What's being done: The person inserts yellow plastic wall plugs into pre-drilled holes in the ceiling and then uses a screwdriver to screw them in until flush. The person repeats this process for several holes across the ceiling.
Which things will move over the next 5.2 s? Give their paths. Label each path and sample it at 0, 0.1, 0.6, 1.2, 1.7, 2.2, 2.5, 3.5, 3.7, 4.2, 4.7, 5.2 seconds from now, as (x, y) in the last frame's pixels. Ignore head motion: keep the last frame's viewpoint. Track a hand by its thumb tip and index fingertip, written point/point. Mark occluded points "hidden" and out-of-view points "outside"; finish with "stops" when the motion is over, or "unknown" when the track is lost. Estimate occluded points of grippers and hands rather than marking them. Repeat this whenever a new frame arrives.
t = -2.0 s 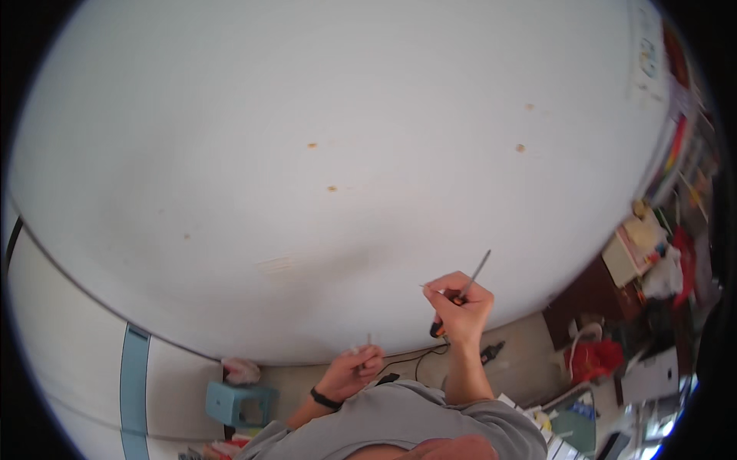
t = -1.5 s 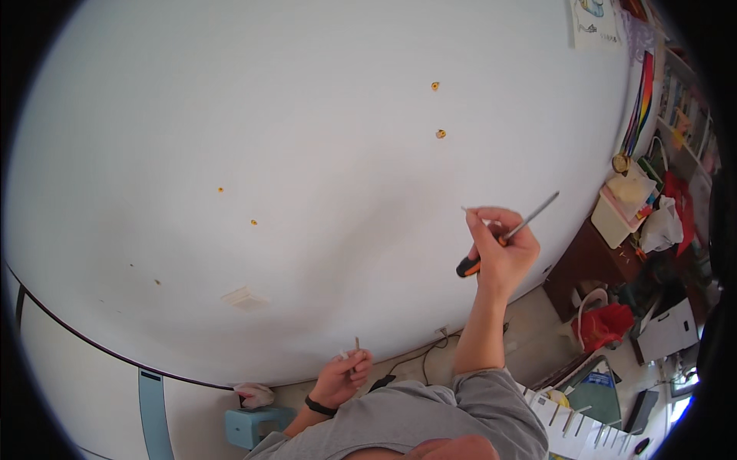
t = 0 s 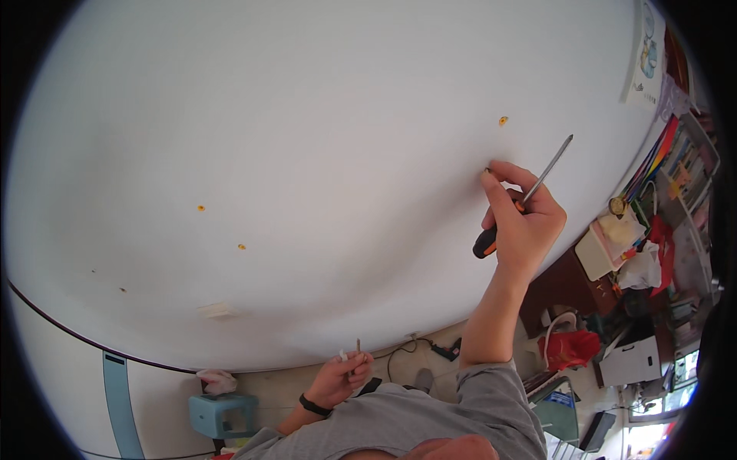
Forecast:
black and orange screwdriver: (522, 202) (524, 205) (526, 203) (526, 202) (527, 205) (544, 249) (544, 247) (550, 246) (549, 250) (549, 263) (547, 264) (543, 245)
wooden stick: (358, 348) (358, 347) (365, 340) (363, 336) (359, 346) (346, 354) (338, 357) (335, 351) stops
left hand: (359, 356)/(369, 360) (359, 354)/(370, 359) (365, 348)/(375, 355) (364, 344)/(372, 350) (359, 354)/(369, 359) (347, 363)/(357, 367) (338, 361)/(346, 365) (337, 358)/(346, 363) (337, 358)/(347, 363) (336, 360)/(346, 364) stops
right hand: (492, 179)/(495, 176) (491, 181)/(496, 176) (495, 179)/(500, 176) (493, 180)/(498, 176) (501, 179)/(507, 172) (590, 269)/(546, 266) (593, 258)/(547, 265) (600, 269)/(556, 281) (594, 275)/(555, 282) (592, 285)/(554, 287) (591, 286)/(552, 291) (590, 267)/(548, 277)

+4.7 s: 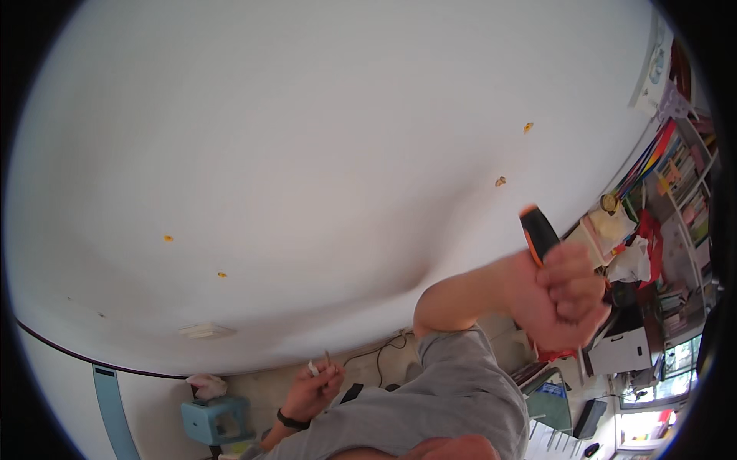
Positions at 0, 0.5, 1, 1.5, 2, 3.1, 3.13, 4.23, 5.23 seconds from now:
black and orange screwdriver: (557, 274) (555, 255) (569, 267) (530, 226) (527, 219) (529, 204) (530, 203) (533, 169) (547, 166)
wooden stick: (327, 359) (329, 359) (324, 360) (328, 357) (331, 360) (334, 361) (334, 361) (350, 361) (351, 360)
left hand: (329, 367)/(339, 372) (330, 368)/(338, 376) (327, 368)/(337, 374) (331, 366)/(342, 369) (333, 369)/(345, 372) (336, 370)/(347, 375) (337, 370)/(348, 375) (353, 369)/(363, 374) (355, 369)/(367, 372)
right hand: (602, 298)/(561, 302) (601, 279)/(558, 288) (612, 301)/(569, 304) (507, 185)/(508, 176) (507, 179)/(510, 182) (501, 183)/(501, 182) (500, 183)/(500, 182) (509, 137)/(514, 137) (513, 135)/(512, 128)

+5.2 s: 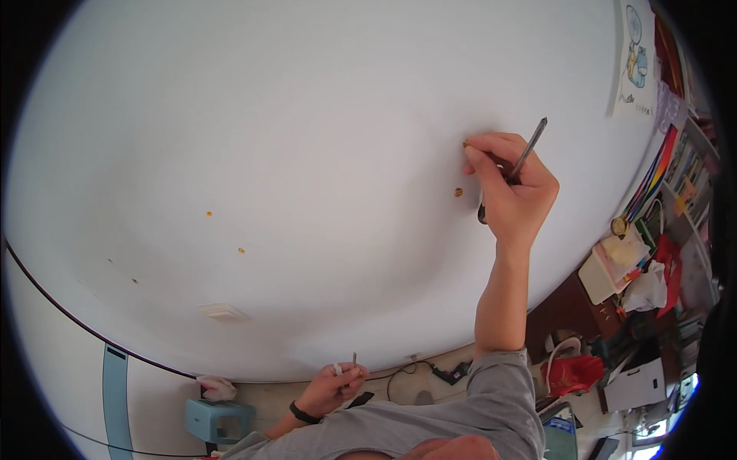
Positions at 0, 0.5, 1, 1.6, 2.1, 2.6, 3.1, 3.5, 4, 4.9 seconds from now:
black and orange screwdriver: (512, 176) (524, 171) (525, 172) (578, 227) (543, 197) (543, 198) (545, 200) (440, 347) (409, 360) (471, 323)
wooden stick: (355, 361) (356, 357) (358, 356) (346, 363) (337, 362) (333, 358) (335, 358) (339, 356) (367, 349) (374, 353)
thin wood splinter: hidden hidden hidden hidden hidden hidden hidden hidden (383, 360) (435, 318)
left hand: (357, 370)/(368, 374) (357, 366)/(367, 372) (360, 365)/(369, 371) (347, 372)/(358, 378) (339, 370)/(349, 375) (335, 366)/(345, 370) (336, 367)/(346, 372) (346, 367)/(355, 371) (371, 360)/(377, 363) (378, 362)/(385, 367)
right hand: (482, 153)/(479, 147) (489, 145)/(490, 142) (491, 145)/(490, 143) (635, 210)/(598, 186) (605, 208)/(550, 197) (610, 205)/(555, 195) (607, 206)/(557, 197) (421, 338)/(420, 335) (383, 364)/(383, 360) (441, 319)/(445, 317)

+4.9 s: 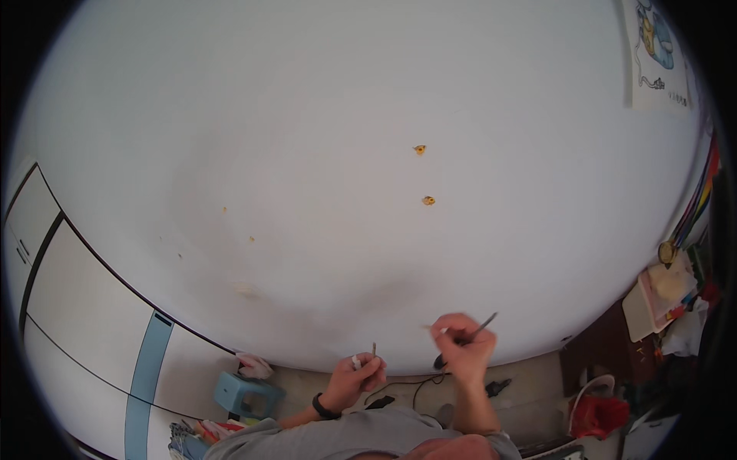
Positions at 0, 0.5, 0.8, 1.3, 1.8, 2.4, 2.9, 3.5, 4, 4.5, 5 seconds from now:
black and orange screwdriver: (465, 340) (509, 262) (508, 206) (499, 246) (304, 355) (238, 354) (174, 268) (207, 330) (243, 361) (353, 406) (475, 379)
wooden stick: (374, 351) (371, 360) (367, 360) (373, 358) (278, 351) (232, 354) (237, 364) (219, 343) (244, 342) hidden hidden
thin wood splinter: (428, 328) (464, 214) (451, 156) (443, 203) (285, 353) (231, 352) (172, 243) (203, 323) hidden hidden hidden
left hand: (375, 360)/(382, 366) (371, 368)/(377, 375) (366, 368)/(373, 374) (373, 366)/(380, 372) (279, 353)/(285, 353) (230, 350)/(234, 354) (234, 361)/(239, 364) (219, 339)/(226, 340) (243, 345)/(256, 345) (336, 392)/(342, 397) (467, 383)/(465, 390)
right hand: (435, 330)/(438, 328) (474, 223)/(482, 219) (466, 165)/(469, 162) (452, 218)/(457, 210) (288, 353)/(287, 351) (233, 349)/(232, 347) (177, 251)/(170, 249) (207, 324)/(203, 322) (241, 358)/(243, 353) (367, 386)/(353, 391) (579, 373)/(578, 371)

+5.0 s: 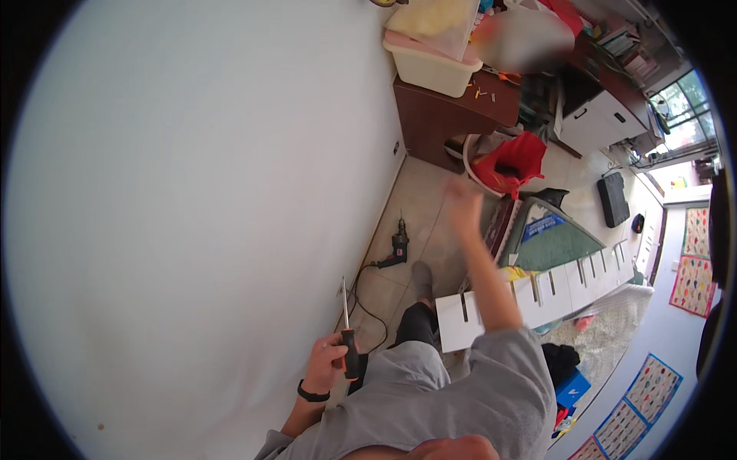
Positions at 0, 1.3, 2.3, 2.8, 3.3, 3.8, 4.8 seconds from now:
black and orange screwdriver: (348, 331) (355, 313) outside outside outside stops
left hand: (344, 347)/(354, 346) (350, 329)/(362, 327) outside outside outside stops
right hand: (445, 188)/(442, 185) (476, 100)/(476, 98) outside outside outside stops

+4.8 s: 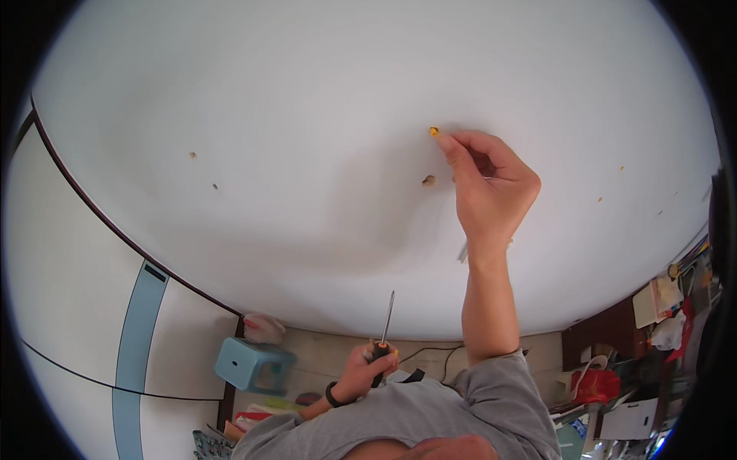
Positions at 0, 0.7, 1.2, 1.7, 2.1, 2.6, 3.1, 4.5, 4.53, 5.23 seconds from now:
yellow plastic wall plug: (395, 351) (405, 342) (403, 352) (404, 348) (387, 346) (378, 354) (377, 359) hidden hidden (401, 369)
left hand: (393, 356)/(393, 357) (402, 348)/(404, 350) (402, 352)/(403, 358) (393, 339)/(403, 340) (377, 339)/(388, 344) (370, 350)/(381, 353) (370, 353)/(379, 362) (391, 360)/(399, 362) stops
right hand: (450, 142)/(453, 143) (445, 144)/(449, 144) (410, 343)/(402, 337) (410, 348)/(407, 341) (398, 355)/(398, 346) (394, 368)/(389, 358) (399, 366)/(397, 360) (402, 374)/(405, 363) (403, 374)/(406, 363) (405, 368)/(407, 361)

